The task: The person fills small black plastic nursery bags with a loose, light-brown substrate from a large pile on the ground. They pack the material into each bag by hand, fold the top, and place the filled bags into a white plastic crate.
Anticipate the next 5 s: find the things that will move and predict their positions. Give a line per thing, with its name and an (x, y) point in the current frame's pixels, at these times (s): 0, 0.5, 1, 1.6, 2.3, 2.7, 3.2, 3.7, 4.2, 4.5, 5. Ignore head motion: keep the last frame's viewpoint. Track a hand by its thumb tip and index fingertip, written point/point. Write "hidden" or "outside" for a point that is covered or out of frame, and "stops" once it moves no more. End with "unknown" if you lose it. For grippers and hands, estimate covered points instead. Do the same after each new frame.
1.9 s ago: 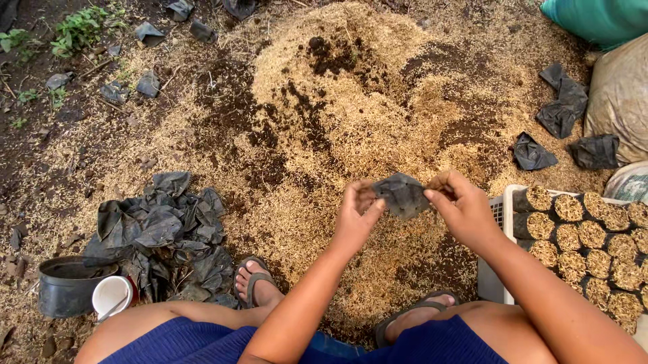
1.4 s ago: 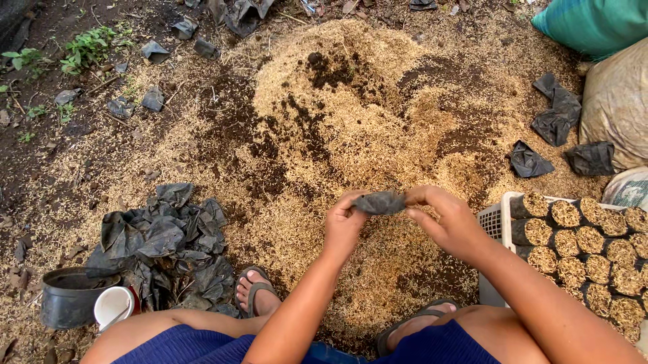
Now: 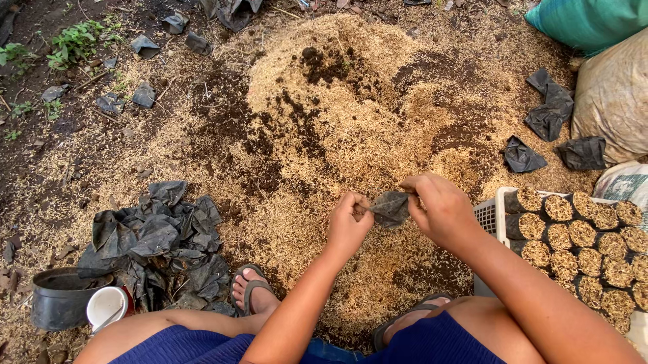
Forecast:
small black plastic nursery bag: (391, 208) (395, 209) (388, 194) (396, 200) (395, 192) (390, 202) (389, 204) (382, 197) (385, 195) (394, 202) (380, 234)
left hand: (369, 212)/(366, 207) (380, 216)/(371, 215) (371, 206)/(367, 211) (372, 207)/(366, 206) (371, 202)/(368, 202) (364, 202)/(374, 198) (368, 204)/(368, 188) (367, 206)/(360, 197) (368, 206)/(366, 187) (252, 206)/(246, 175) (194, 289)/(224, 277)
right hand: (407, 198)/(404, 181) (408, 192)/(409, 185) (400, 217)/(406, 198) (386, 220)/(399, 220) (387, 215)/(380, 200) (381, 233)/(381, 218) (383, 240)/(377, 204) (384, 216)/(384, 215) (386, 209)/(383, 208) (395, 213)/(393, 214) (380, 237)/(383, 238)

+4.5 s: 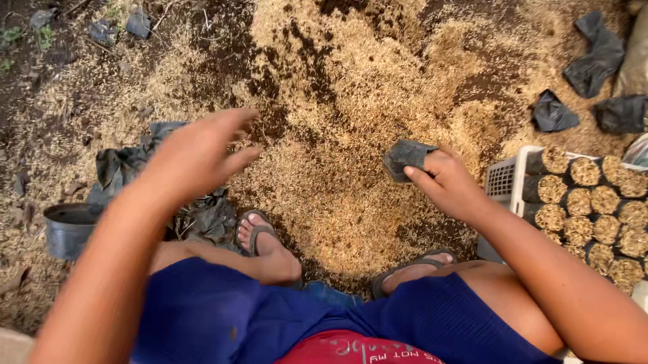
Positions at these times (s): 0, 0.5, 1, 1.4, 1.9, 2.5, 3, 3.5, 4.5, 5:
small black plastic nursery bag: (407, 160) (387, 192) (338, 192) (342, 199) (342, 202) (348, 203) (351, 203) (351, 206) (350, 206) (346, 209)
left hand: (250, 160)/(242, 124) (193, 243)/(223, 230) (341, 176)/(340, 163) (345, 207)/(344, 204) (335, 203)/(333, 197) (336, 206)/(337, 197) (341, 207)/(344, 196) (337, 210)/(343, 200) (331, 211)/(338, 200) (338, 206)/(341, 198)
right hand: (408, 172)/(404, 173) (386, 194)/(390, 196) (330, 201)/(328, 192) (436, 168)/(444, 164) (395, 181)/(412, 181) (366, 176)/(377, 154) (370, 181)/(373, 183) (362, 190)/(366, 185) (362, 190)/(361, 189) (347, 208)/(344, 210)

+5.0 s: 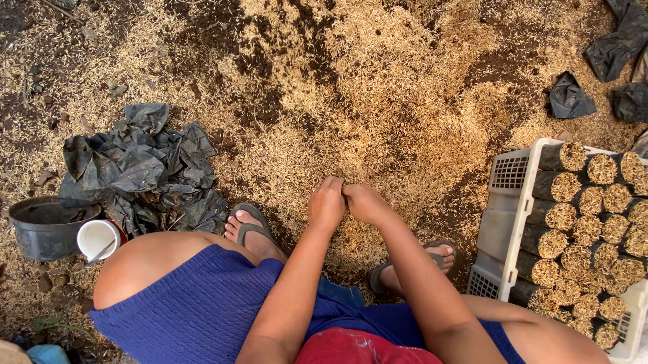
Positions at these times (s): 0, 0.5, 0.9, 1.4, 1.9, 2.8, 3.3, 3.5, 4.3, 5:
left hand: (336, 190)/(339, 181) (331, 194)/(328, 188) (334, 191)/(329, 189) (336, 190)/(336, 180) (338, 187)/(335, 180) (318, 178)/(318, 173) (340, 188)/(340, 189) (344, 190)/(341, 185) (343, 186)/(342, 173) (348, 182)/(348, 180)
right hand: (346, 194)/(342, 196) (368, 174)/(369, 168) (379, 174)/(391, 160) (362, 187)/(357, 173) (347, 200)/(347, 190) (355, 201)/(348, 186) (384, 170)/(379, 161) (367, 183)/(361, 172) (355, 199)/(352, 186) (361, 197)/(361, 187)

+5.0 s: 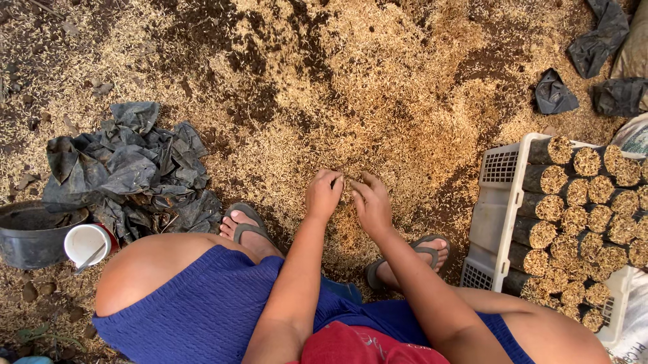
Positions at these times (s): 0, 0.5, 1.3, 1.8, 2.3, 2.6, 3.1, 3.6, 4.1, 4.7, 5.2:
left hand: (340, 178)/(340, 176) (338, 174)/(336, 171) (346, 178)/(347, 177) (341, 179)/(335, 171) (340, 175)/(343, 174) (340, 180)/(338, 173) (334, 193)/(328, 184) (331, 190)/(331, 180) (335, 183)/(325, 178) (336, 180)/(337, 174) (338, 183)/(326, 175)
right hand: (354, 192)/(354, 182) (351, 192)/(367, 183) (348, 190)/(348, 183) (351, 191)/(361, 172) (352, 184)/(351, 177) (374, 186)/(374, 174) (362, 188)/(363, 173) (344, 195)/(343, 191) (344, 187)/(355, 177) (344, 188)/(348, 173) (343, 184)/(349, 173)

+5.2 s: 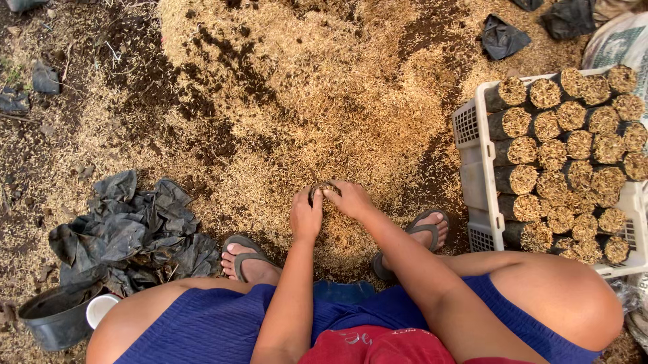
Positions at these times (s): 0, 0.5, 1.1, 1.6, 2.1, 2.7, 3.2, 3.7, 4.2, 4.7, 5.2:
small black plastic nursery bag: (324, 194) (324, 192) (491, 116) outside (638, 210) hidden hidden hidden hidden hidden hidden
small black plastic nursery bag: hidden hidden hidden hidden hidden hidden (172, 288) (167, 247) (246, 171) (335, 87) (333, 68)
left hand: (319, 191)/(308, 186) (321, 190)/(312, 190) (309, 185)/(307, 188) (308, 187)/(302, 182) (308, 195)/(299, 189) (280, 170)/(258, 110) (126, 287)/(105, 276) (177, 248)/(168, 248) (217, 151)/(212, 145) (293, 103)/(294, 71) (294, 86)/(303, 80)
right hand: (325, 190)/(331, 179) (329, 190)/(331, 180) (505, 112)/(506, 115) outside outside/(640, 219) (592, 148)/(588, 152) unknown

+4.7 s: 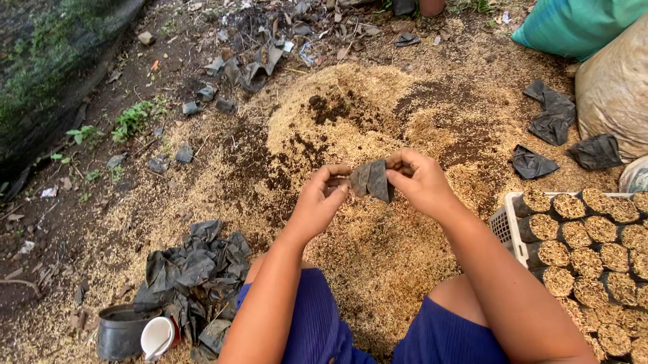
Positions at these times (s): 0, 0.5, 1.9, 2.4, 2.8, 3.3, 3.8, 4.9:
small black plastic nursery bag: (371, 180) (370, 171) (365, 170) (372, 160) (367, 167) (369, 163) (357, 183) (355, 171)
left hand: (347, 185)/(349, 171) (349, 180)/(354, 179) (344, 175)/(337, 165) (339, 170)/(337, 158) (343, 169)/(337, 163) (344, 174)/(347, 168) (336, 171)/(342, 163) (333, 179)/(328, 173)
right hand: (387, 178)/(384, 172) (383, 170)/(383, 164) (362, 177)/(359, 179) (367, 173)/(358, 169) (358, 187)/(353, 180) (365, 177)/(362, 183) (347, 221)/(360, 197) (353, 188)/(355, 193)

